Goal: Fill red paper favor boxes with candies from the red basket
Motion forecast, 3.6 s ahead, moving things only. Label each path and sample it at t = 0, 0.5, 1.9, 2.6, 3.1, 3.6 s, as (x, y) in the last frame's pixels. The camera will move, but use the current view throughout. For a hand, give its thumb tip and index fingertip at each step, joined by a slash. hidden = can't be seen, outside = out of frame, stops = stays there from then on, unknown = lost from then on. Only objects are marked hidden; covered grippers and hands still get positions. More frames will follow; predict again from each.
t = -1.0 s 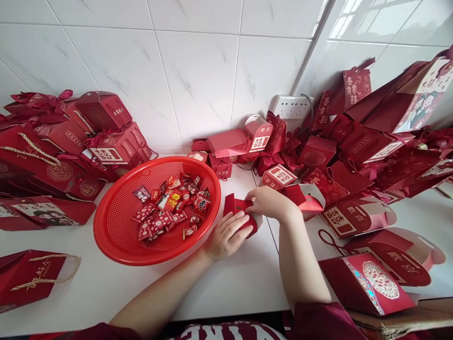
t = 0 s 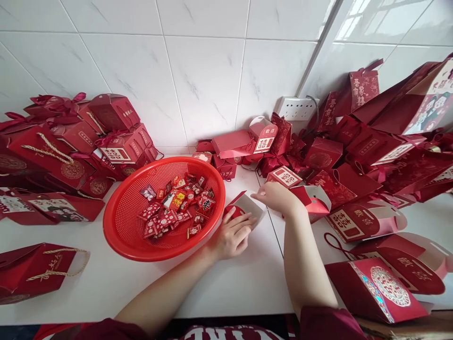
small red paper favor box: (246, 211) (245, 199) (250, 219) (250, 213) (255, 215) (246, 204)
left hand: (246, 234)/(255, 232) (243, 230)/(251, 219) (247, 243)/(255, 235) (242, 232)/(248, 230) (248, 236)/(251, 228) (243, 224)/(240, 198)
right hand: (254, 196)/(261, 203) (260, 187)/(260, 195) (266, 206)/(276, 215) (263, 204)/(273, 209) (265, 212)/(271, 212) (261, 207)/(270, 208)

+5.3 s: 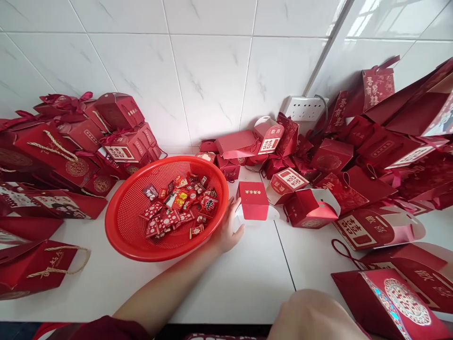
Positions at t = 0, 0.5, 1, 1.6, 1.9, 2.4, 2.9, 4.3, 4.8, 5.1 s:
small red paper favor box: (253, 203) (256, 215) (260, 230) (252, 223) (246, 232) (246, 232) (246, 229) (254, 236) (256, 244) (260, 245)
shiny red and yellow snack packet: (178, 200) (178, 200) (178, 200) (178, 200) (178, 200) (184, 196) (189, 189) (252, 229) (259, 246) (261, 246)

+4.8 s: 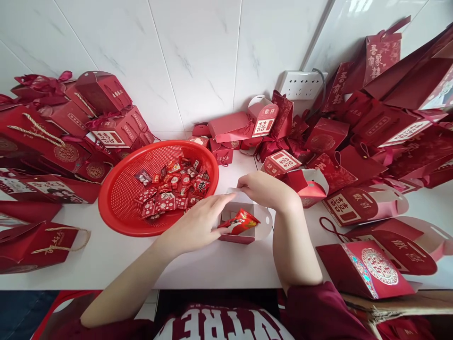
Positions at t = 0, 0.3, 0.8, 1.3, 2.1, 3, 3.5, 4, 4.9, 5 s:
small red paper favor box: (243, 222) (246, 223) (246, 223) (240, 218) (236, 214) (237, 213) (238, 213) (244, 216) (239, 213) (240, 212)
shiny red and yellow snack packet: (241, 222) (244, 222) (245, 216) (202, 190) hidden (151, 183) stops
left hand: (229, 228)/(241, 198) (235, 234)/(248, 205) (235, 223)/(248, 218) (191, 184)/(198, 173) (189, 196)/(188, 172) (185, 175)/(187, 175) (213, 178)/(226, 178) (230, 247)/(228, 246) (230, 226)/(236, 228) (231, 227)/(238, 225)
right hand: (244, 187)/(239, 191) (244, 188)/(238, 192) (242, 187)/(238, 192) (246, 186)/(239, 192) (245, 184)/(237, 189) (245, 182)/(238, 188) (247, 182)/(238, 187) (251, 182)/(246, 187) (242, 200)/(244, 197) (245, 197)/(243, 196)

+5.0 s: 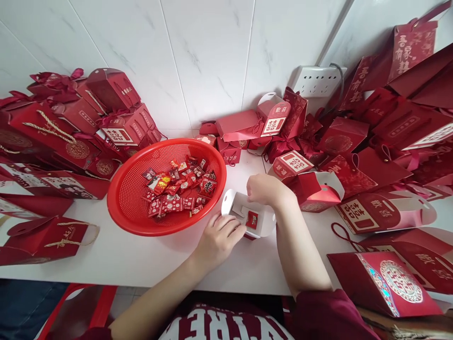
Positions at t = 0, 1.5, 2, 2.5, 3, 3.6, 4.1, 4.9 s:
small red paper favor box: (249, 215) (235, 216) (236, 221) stops
white and red floral candy packet: hidden hidden (179, 157) (195, 166) (215, 174) (222, 168) (226, 167) (224, 163)
right hand: (253, 198)/(251, 198) (248, 185)/(255, 197) (247, 184)/(249, 186) (238, 179)/(239, 184) (228, 170)/(233, 179) (239, 166)/(244, 174) (235, 174)/(236, 177) (232, 177)/(220, 179)

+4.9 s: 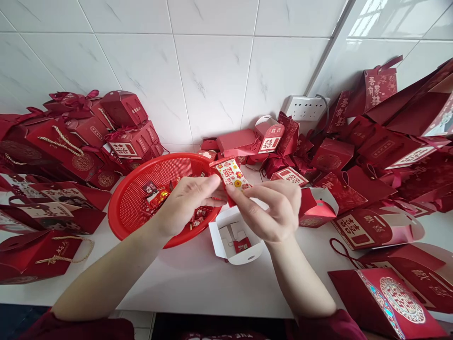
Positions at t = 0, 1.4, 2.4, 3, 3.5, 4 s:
white and red floral candy packet: (232, 178) (233, 202) (230, 201) (258, 200) (257, 226) (283, 216)
left hand: (220, 176)/(233, 191) (220, 193)/(212, 215) (220, 196)/(220, 211) (247, 208)/(249, 209) (249, 230)/(257, 220) (245, 232)/(249, 230)
right hand: (238, 191)/(229, 193) (242, 202)/(243, 211) (242, 199)/(240, 198) (269, 213)/(265, 193) (267, 235)/(269, 226) (280, 224)/(278, 218)

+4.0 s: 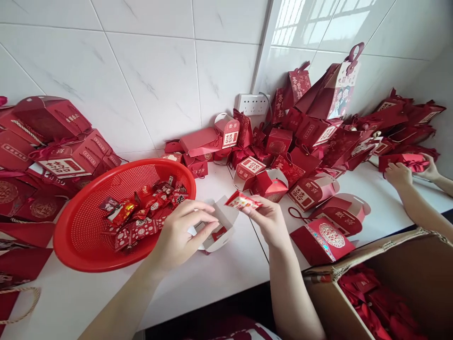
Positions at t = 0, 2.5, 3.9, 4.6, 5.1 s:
orange-red and white candy packet: hidden hidden (152, 178) (219, 222) (219, 222)
left hand: (213, 223)/(216, 221) (238, 265)/(243, 266) (164, 174)/(159, 178) (174, 180)/(177, 174) (153, 211)/(155, 198)

